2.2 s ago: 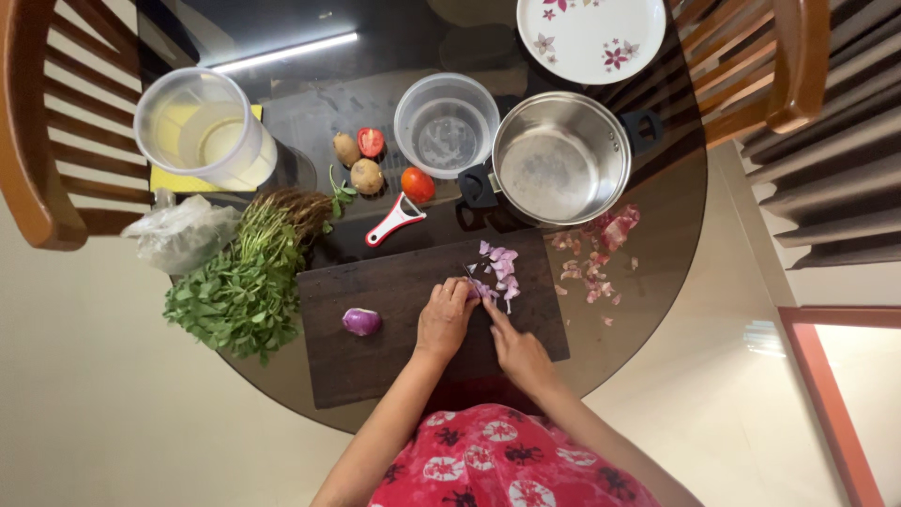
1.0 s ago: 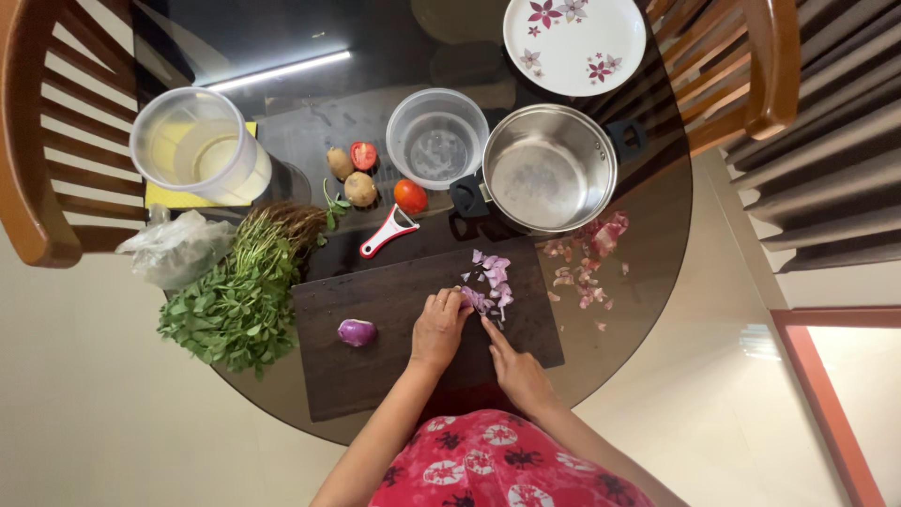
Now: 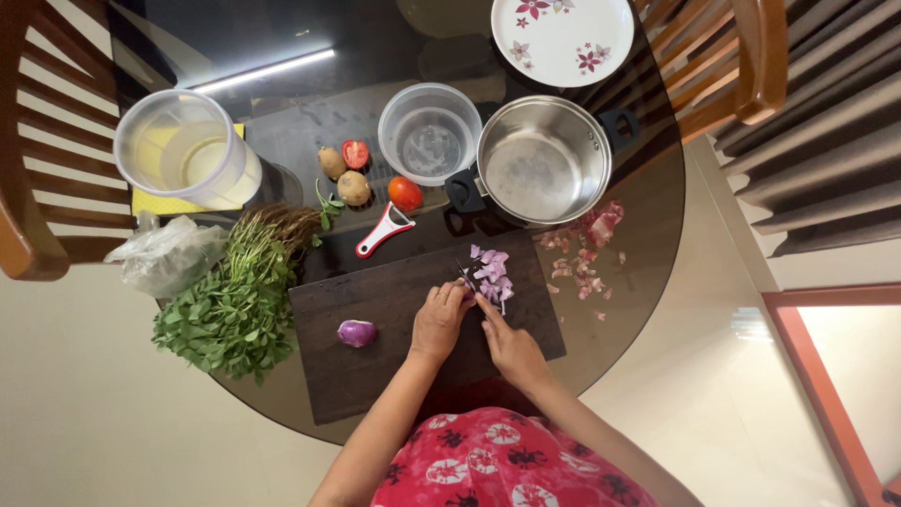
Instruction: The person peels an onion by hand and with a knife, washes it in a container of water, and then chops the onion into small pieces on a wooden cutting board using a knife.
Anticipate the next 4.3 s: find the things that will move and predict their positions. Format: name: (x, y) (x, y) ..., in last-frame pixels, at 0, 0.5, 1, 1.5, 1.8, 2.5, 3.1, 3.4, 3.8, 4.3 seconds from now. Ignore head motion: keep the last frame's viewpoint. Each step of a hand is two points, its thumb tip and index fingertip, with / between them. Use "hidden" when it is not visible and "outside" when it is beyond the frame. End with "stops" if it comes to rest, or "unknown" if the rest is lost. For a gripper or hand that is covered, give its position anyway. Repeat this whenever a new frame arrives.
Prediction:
right hand: (484, 324)/(481, 292) (487, 337)/(483, 302) (490, 343)/(489, 309) (490, 340)/(485, 307) (481, 320)/(476, 289) (491, 344)/(487, 310) (489, 337)/(485, 303) (495, 343)/(491, 309) (494, 347)/(489, 314) (482, 329)/(477, 295)

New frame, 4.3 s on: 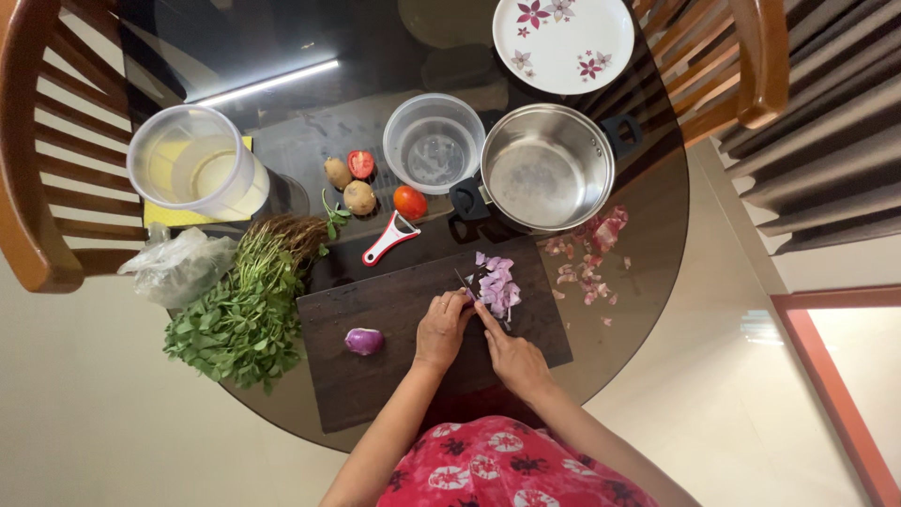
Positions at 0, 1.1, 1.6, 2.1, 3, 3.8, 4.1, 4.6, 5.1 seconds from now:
small dark-handled knife: (477, 301) (493, 323) (480, 310) (475, 302) (483, 317) (485, 310) (509, 311) (483, 313) (483, 316)
right hand: (488, 336)/(482, 302) (505, 358)/(500, 324) (493, 344)/(486, 310) (487, 335)/(479, 302) (497, 353)/(491, 319) (497, 343)/(492, 309) (516, 346)/(517, 315) (496, 348)/(489, 314) (496, 351)/(488, 317)

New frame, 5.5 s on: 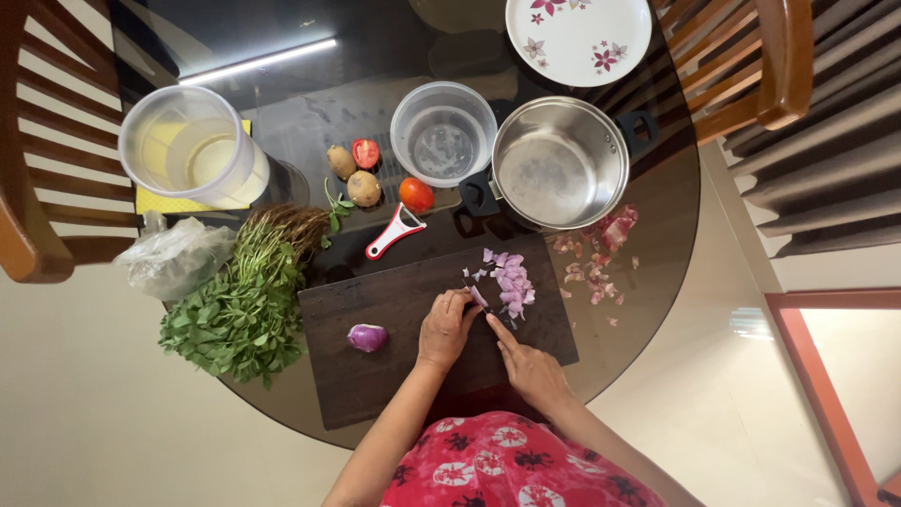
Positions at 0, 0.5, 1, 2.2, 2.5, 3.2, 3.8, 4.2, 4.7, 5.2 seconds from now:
small dark-handled knife: (486, 313) (484, 309) (484, 307) (489, 318) (509, 311) (517, 323) (509, 317) (506, 312) (480, 294) (504, 302)
sliced red onion half: (474, 296) (474, 296) (473, 294) (471, 297) (470, 299) (453, 297) (458, 292) (462, 289) hidden hidden
left hand: (477, 306)/(469, 299) (476, 305)/(468, 298) (476, 306)/(467, 292) (476, 305)/(471, 288) (476, 307)/(469, 291) (448, 319)/(446, 291) (462, 306)/(456, 287) (455, 302)/(447, 283) (461, 300)/(468, 295) (475, 287)/(477, 284)
right hand: (501, 348)/(492, 314) (501, 344)/(490, 310) (499, 342)/(491, 307) (504, 355)/(499, 329) (518, 347)/(518, 315) (529, 358)/(525, 325) (519, 352)/(517, 318) (516, 345)/(514, 313) (495, 324)/(488, 293) (510, 333)/(508, 303)

